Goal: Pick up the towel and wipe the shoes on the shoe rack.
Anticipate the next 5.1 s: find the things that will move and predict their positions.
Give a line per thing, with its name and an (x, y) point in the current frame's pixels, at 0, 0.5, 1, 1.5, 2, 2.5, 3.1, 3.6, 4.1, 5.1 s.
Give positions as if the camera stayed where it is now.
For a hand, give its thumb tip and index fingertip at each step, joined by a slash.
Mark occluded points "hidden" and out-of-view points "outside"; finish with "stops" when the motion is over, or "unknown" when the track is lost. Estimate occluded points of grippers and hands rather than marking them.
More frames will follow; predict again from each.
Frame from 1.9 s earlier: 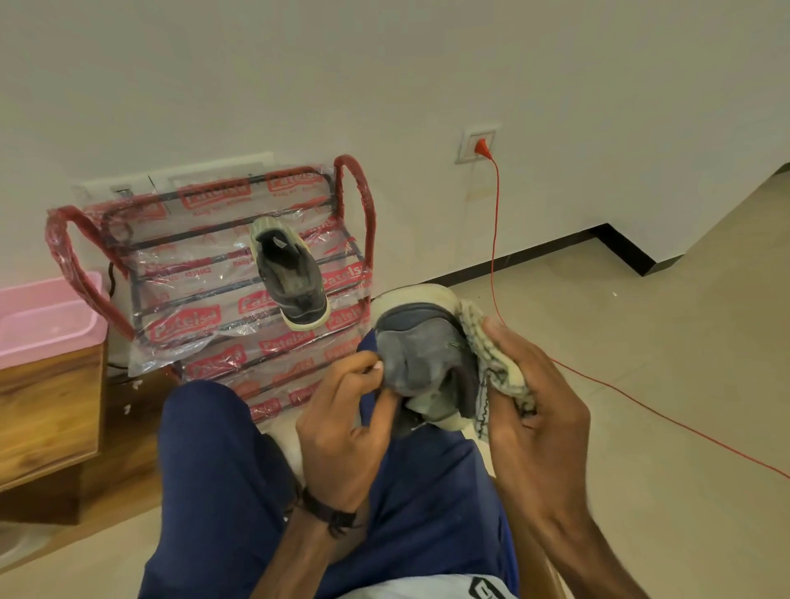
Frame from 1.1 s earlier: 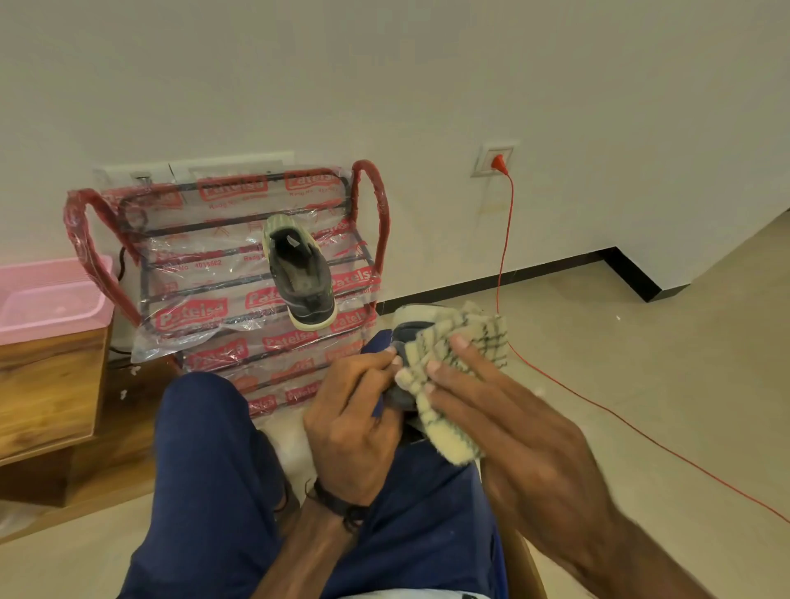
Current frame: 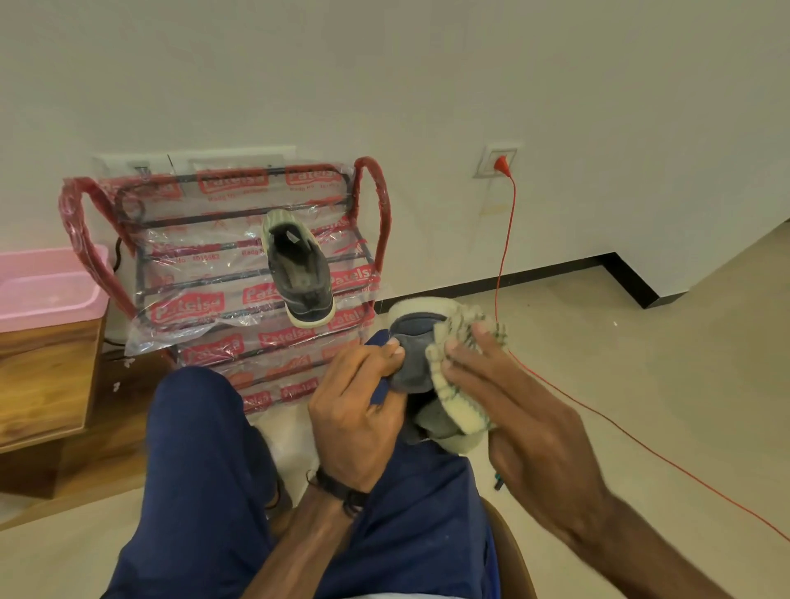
gray sneaker with plain green toe: (426, 374) (437, 374) (434, 371) (419, 365) (458, 367) (461, 369) (488, 318) (380, 344) (378, 399) (390, 419)
cream checked towel: (462, 364) (474, 345) (470, 358) (457, 375) (498, 338) (501, 346) (555, 305) (534, 392) (488, 395) (497, 432)
left hand: (396, 364)/(392, 360) (397, 364)/(395, 345) (396, 362)/(396, 338) (397, 369)/(394, 342) (430, 355)/(429, 340) (437, 357)/(433, 340) (467, 334)/(444, 292) (394, 336)/(401, 308) (432, 404)/(445, 378) (416, 438)/(436, 411)
right hand: (489, 397)/(451, 365) (489, 391)/(462, 344) (495, 388)/(463, 356) (488, 406)/(439, 365) (523, 390)/(490, 325) (504, 397)/(491, 332) (525, 317)/(556, 272) (547, 366)/(556, 337) (502, 466)/(472, 400) (504, 470)/(500, 411)

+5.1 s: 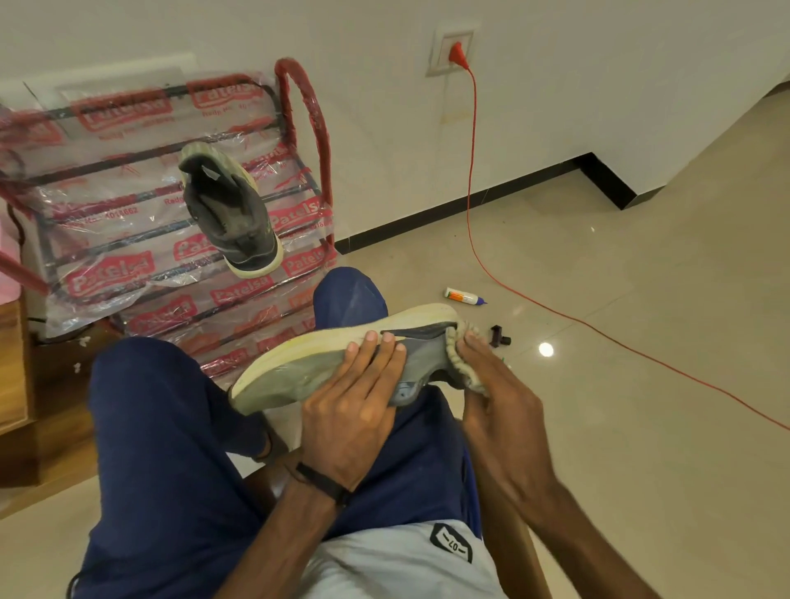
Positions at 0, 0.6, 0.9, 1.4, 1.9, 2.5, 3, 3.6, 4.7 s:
gray sneaker with plain green toe: (346, 363) (339, 355) (350, 355) (344, 358) (354, 354) (347, 351) (351, 353) (350, 351) (352, 320)
cream checked towel: (464, 359) (443, 361) (445, 354) (450, 344) (453, 350) (429, 354) (459, 339) (452, 335) (445, 315)
left hand: (377, 378)/(396, 347) (373, 371)/(377, 344) (389, 376)/(385, 342) (343, 370)/(363, 344) (348, 365)/(367, 342) (344, 366)/(362, 344) (350, 361)/(368, 339) (349, 353)/(367, 332) (376, 316)/(392, 286)
right hand: (474, 395)/(465, 337) (447, 411)/(412, 364) (453, 394)/(418, 354) (453, 395)/(422, 341) (462, 415)/(420, 356) (446, 421)/(399, 363) (474, 401)/(429, 342) (454, 394)/(416, 334) (445, 342)/(431, 303)

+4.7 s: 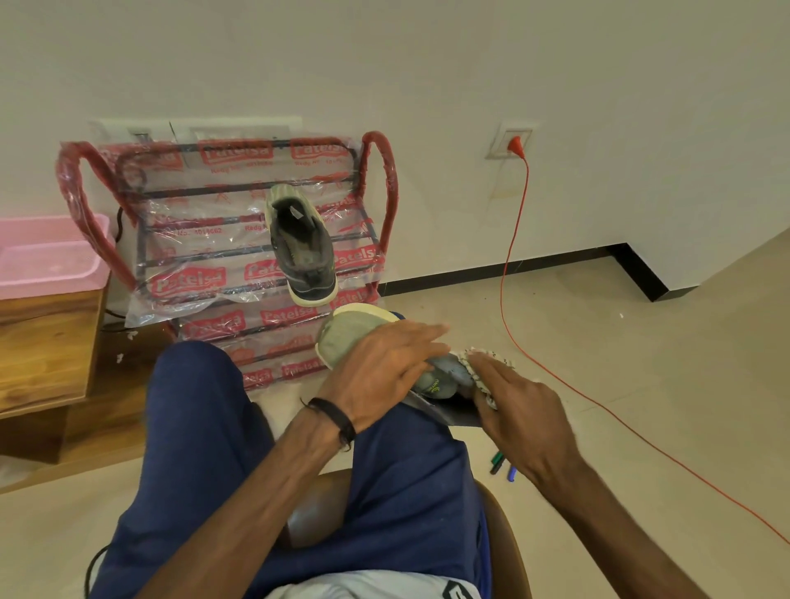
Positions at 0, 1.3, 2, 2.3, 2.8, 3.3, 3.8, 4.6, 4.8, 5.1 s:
gray sneaker with plain green toe: (401, 362) (407, 401) (417, 408) (420, 410) (413, 412) (420, 410) (419, 413) (421, 411) (418, 414) (425, 409)
cream checked towel: (484, 373) (452, 496) (449, 329) (444, 349) (439, 402) (443, 367) (441, 372) (446, 368) (433, 387) (441, 365)
left hand: (424, 362)/(443, 337) (389, 394)/(386, 360) (394, 380)/(412, 369) (410, 393)/(411, 358) (377, 386)/(387, 377) (401, 390)/(395, 381) (396, 394)/(394, 392) (402, 386)/(394, 385) (396, 387)/(384, 383) (413, 377)/(399, 382)
right hand: (480, 399)/(473, 359) (428, 431)/(434, 426) (451, 361)/(441, 322) (446, 381)/(436, 338) (482, 450)/(434, 400) (460, 412)/(439, 352) (472, 408)/(435, 359) (466, 401)/(439, 350) (446, 426)/(422, 372) (449, 384)/(444, 344)

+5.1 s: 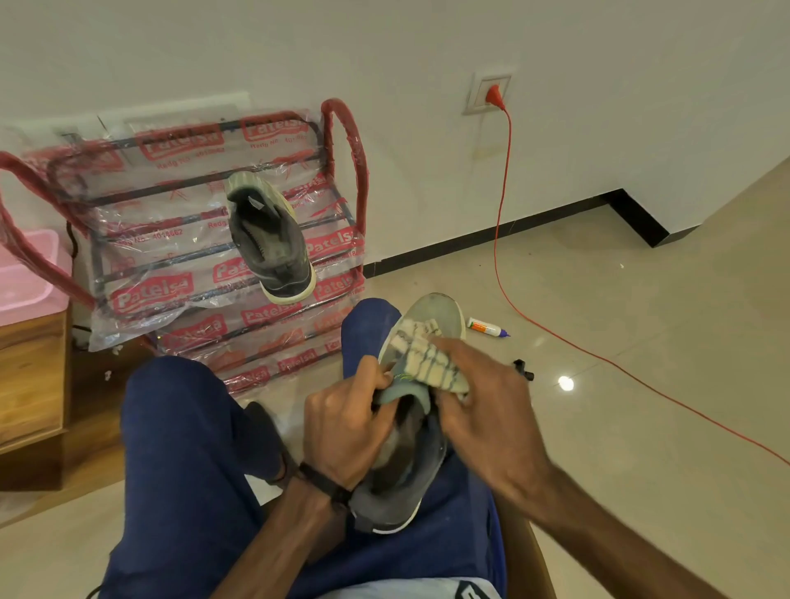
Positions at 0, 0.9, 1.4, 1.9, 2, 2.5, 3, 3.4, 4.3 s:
gray sneaker with plain green toe: (413, 410) (416, 424) (427, 421) (433, 429) (435, 427) (432, 430) stops
cream checked towel: (427, 358) (424, 397) (470, 338) (453, 395) (455, 368) (510, 324) (452, 398) (442, 385) (448, 368)
left hand: (397, 377)/(382, 383) (388, 398)/(371, 392) (412, 400)/(413, 377) (402, 406)/(406, 402) (403, 407)/(409, 401) (402, 398)/(402, 401) (386, 406)/(390, 407) (392, 399)/(393, 403) (404, 408)/(414, 400)
right hand: (439, 378)/(428, 334) (457, 434)/(412, 383) (496, 365)/(466, 315) (486, 414)/(440, 372) (492, 396)/(449, 347) (523, 325)/(508, 300) (470, 420)/(436, 382) (474, 416)/(436, 372) (494, 384)/(446, 357)

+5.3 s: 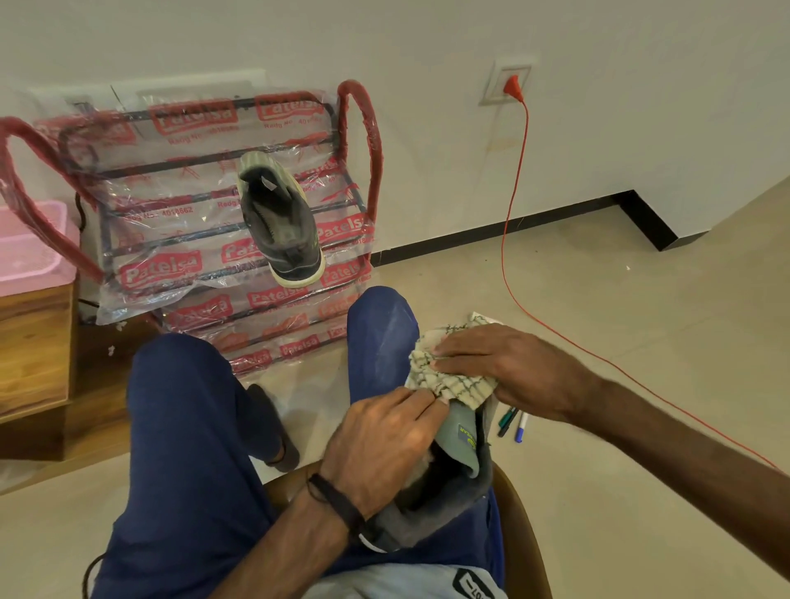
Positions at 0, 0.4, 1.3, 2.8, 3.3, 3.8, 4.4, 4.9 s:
gray sneaker with plain green toe: (449, 445) (432, 434) (413, 405) (403, 419) (280, 354) (113, 200) (153, 222) (162, 229)
cream checked towel: (449, 364) (464, 366) (463, 323) (444, 448) (353, 337) (143, 140) (169, 180) (186, 194)
left hand: (424, 423)/(440, 416) (401, 409)/(418, 397) (376, 383)/(375, 380) (367, 399)/(374, 379) (251, 329)/(240, 318) (74, 151)/(64, 155) (125, 196)/(118, 194) (137, 206)/(133, 202)
right hand: (484, 373)/(444, 362) (499, 391)/(458, 362) (484, 353)/(473, 296) (397, 496)/(443, 412) (330, 383)/(326, 325) (146, 181)/(141, 169) (183, 209)/(179, 196) (189, 222)/(191, 212)

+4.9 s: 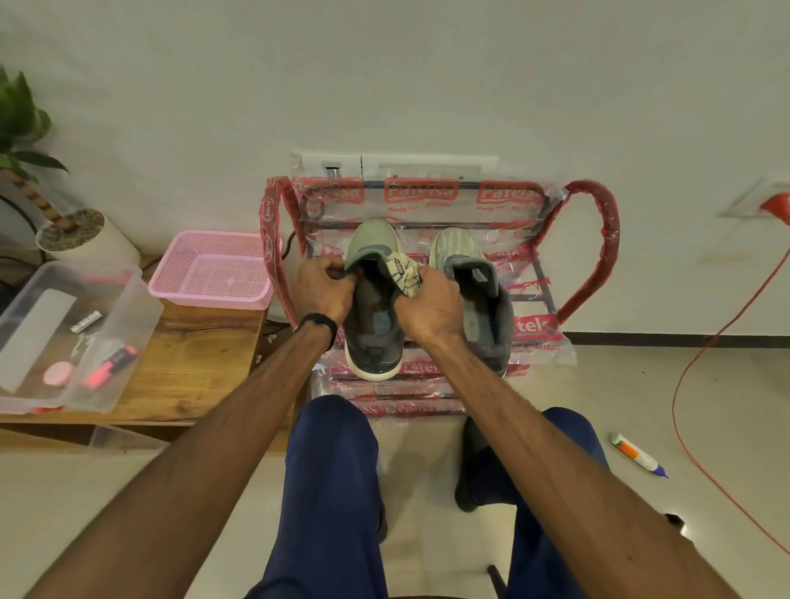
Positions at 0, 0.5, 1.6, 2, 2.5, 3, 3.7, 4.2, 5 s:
gray sneaker with striped toe: (475, 303) (475, 303) (475, 303) (482, 311) (487, 312) (490, 308) (479, 301) (487, 288) (644, 546)
cream checked towel: (404, 273) (413, 278) (602, 271) (589, 288) (541, 303) (543, 315) (576, 328) (601, 320) outside
left hand: (353, 271)/(349, 264) (359, 270)/(350, 268) (494, 289)/(512, 243) (483, 273)/(486, 262) (499, 261)/(487, 252) (518, 291)/(503, 281) (518, 341)/(498, 300) (506, 316)/(504, 290) outside
right hand: (398, 301)/(400, 289) (414, 301)/(412, 293) (609, 271)/(612, 248) (598, 288)/(597, 269) (541, 306)/(540, 293) (542, 315)/(539, 301) (579, 329)/(579, 313) (604, 316)/(606, 298) outside

